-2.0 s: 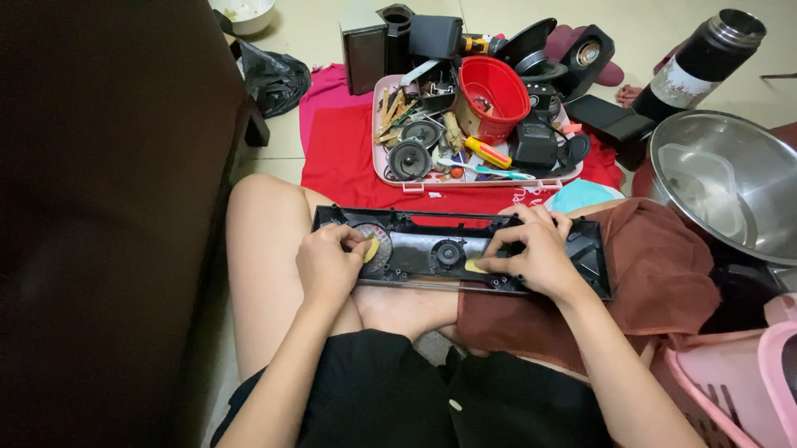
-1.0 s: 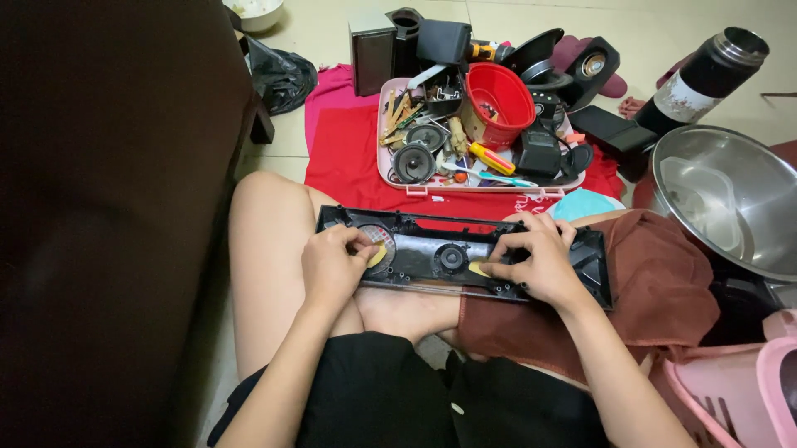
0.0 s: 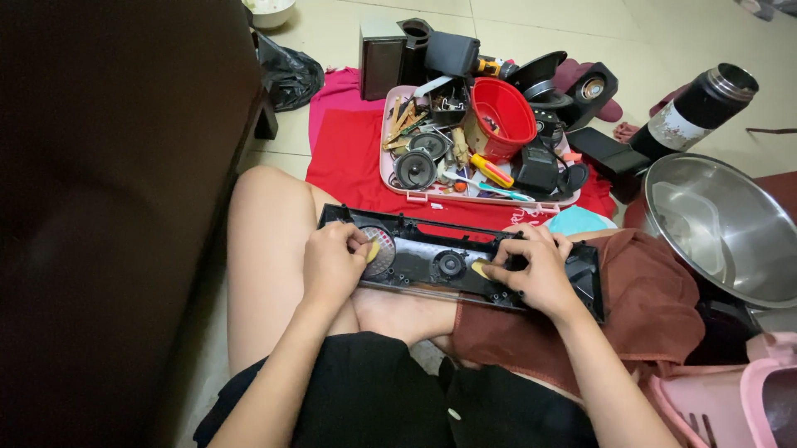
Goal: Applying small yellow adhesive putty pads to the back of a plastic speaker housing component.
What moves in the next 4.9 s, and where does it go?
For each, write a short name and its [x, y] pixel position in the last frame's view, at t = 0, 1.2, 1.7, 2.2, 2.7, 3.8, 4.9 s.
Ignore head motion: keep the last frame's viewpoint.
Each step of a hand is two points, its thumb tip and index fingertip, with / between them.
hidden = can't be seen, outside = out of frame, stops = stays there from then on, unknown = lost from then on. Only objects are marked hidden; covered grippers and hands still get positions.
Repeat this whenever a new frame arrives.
left hand: [366, 251]/[365, 248] [366, 251]/[364, 251] [372, 254]/[367, 252] [364, 250]/[364, 249] [372, 256]/[368, 252] [379, 262]/[370, 254] [370, 255]/[363, 251]

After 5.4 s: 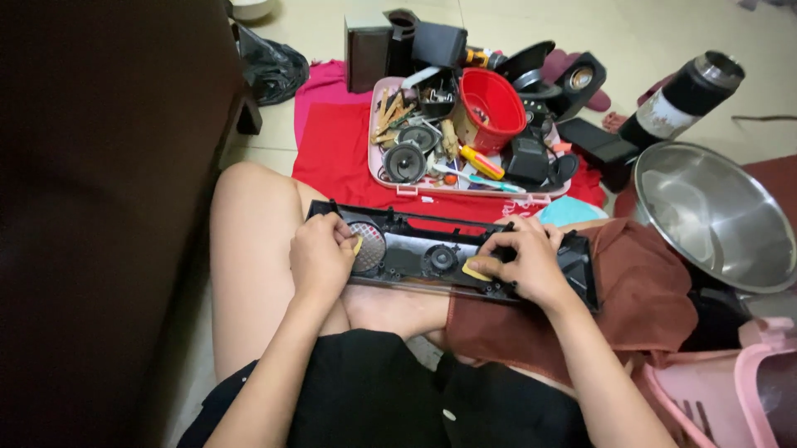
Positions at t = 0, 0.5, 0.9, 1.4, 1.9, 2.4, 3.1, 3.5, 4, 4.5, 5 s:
small yellow pad: [357, 245] [363, 252] [368, 258] [360, 250] [364, 255] [347, 242] [354, 247] [359, 249] [363, 256] [356, 249] [359, 256]
left hand: [351, 243]/[347, 243] [362, 250]/[354, 246] [369, 259]/[361, 250] [356, 246]/[349, 247] [364, 255]/[355, 250] [341, 239]/[335, 239] [361, 255]/[350, 254] [358, 245]/[348, 248] [362, 250]/[354, 250] [353, 243]/[347, 243] [359, 253]/[352, 250]

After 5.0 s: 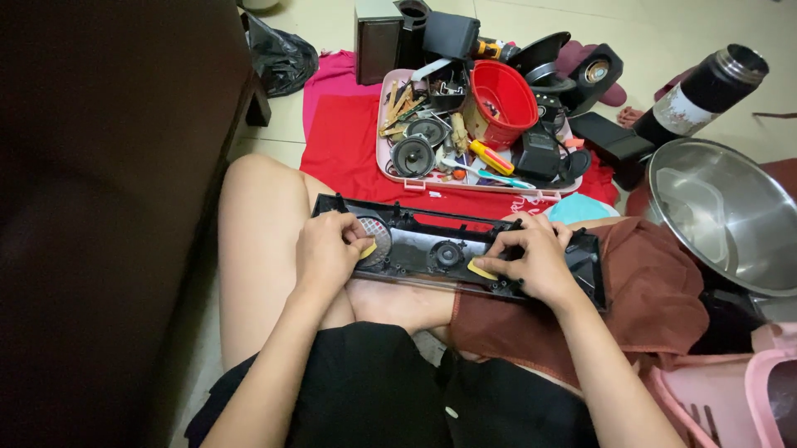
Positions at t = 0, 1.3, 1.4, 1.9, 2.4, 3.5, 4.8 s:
small yellow pad: [367, 249] [364, 239] [366, 240] [375, 255] [366, 244] [372, 248] [382, 260]
left hand: [368, 246]/[360, 242] [358, 235]/[351, 238] [359, 236]/[354, 238] [379, 253]/[372, 248] [362, 239]/[355, 241] [371, 243]/[365, 241] [384, 261]/[380, 253]

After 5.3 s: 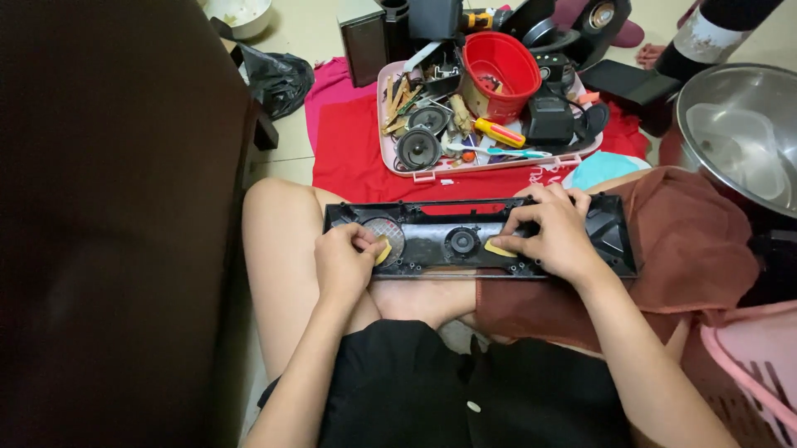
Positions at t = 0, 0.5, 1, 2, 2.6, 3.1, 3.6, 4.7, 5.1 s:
small yellow pad: [382, 251] [385, 257] [371, 237] hidden hidden hidden [332, 230] [338, 242] [335, 245]
left hand: [383, 250]/[375, 247] [385, 257]/[379, 250] [364, 238]/[361, 235] [343, 208]/[353, 214] [356, 200]/[363, 203] [348, 211]/[359, 215] [314, 230]/[321, 230] [323, 233]/[324, 237] [315, 232]/[319, 236]

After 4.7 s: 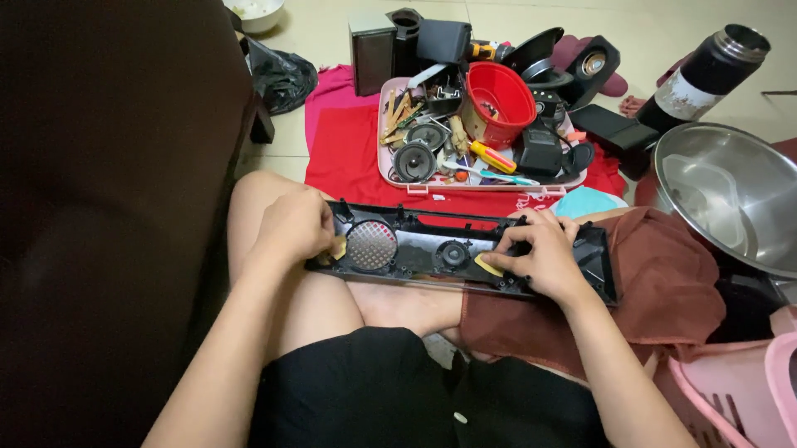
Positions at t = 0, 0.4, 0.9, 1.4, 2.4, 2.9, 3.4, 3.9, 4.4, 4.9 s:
small yellow pad: [337, 246] [333, 249] [371, 233] [377, 244] [365, 237] [381, 253] [362, 238] [377, 258] [358, 239] [368, 249]
left hand: [323, 236]/[324, 239] [314, 233]/[318, 239] [361, 230]/[354, 232] [369, 241]/[364, 233] [360, 236]/[353, 236] [372, 256]/[371, 254] [356, 235]/[347, 236] [376, 259]/[366, 255] [350, 243]/[346, 235] [358, 247]/[356, 241]

